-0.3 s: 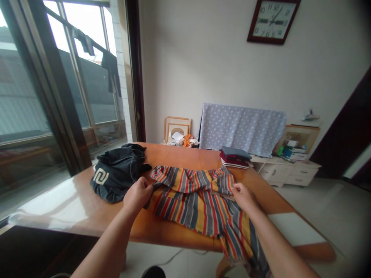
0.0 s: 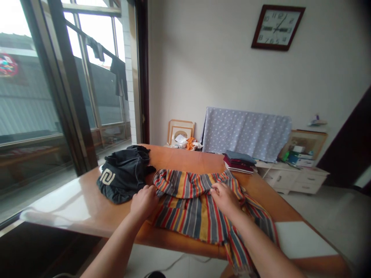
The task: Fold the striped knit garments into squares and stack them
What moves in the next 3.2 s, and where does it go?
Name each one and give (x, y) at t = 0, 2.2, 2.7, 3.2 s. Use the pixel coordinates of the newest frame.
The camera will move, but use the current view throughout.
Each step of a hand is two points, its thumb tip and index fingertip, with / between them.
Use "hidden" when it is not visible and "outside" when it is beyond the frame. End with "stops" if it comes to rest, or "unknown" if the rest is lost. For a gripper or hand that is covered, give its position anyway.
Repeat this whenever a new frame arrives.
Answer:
multicolored striped knit garment: (200, 212) (194, 204) (194, 208) (202, 209)
left hand: (156, 197)/(154, 198) (167, 168)/(164, 169) unknown
right hand: (214, 190)/(213, 188) (229, 169)/(229, 172) (230, 189)/(235, 192) (238, 191)/(236, 192)

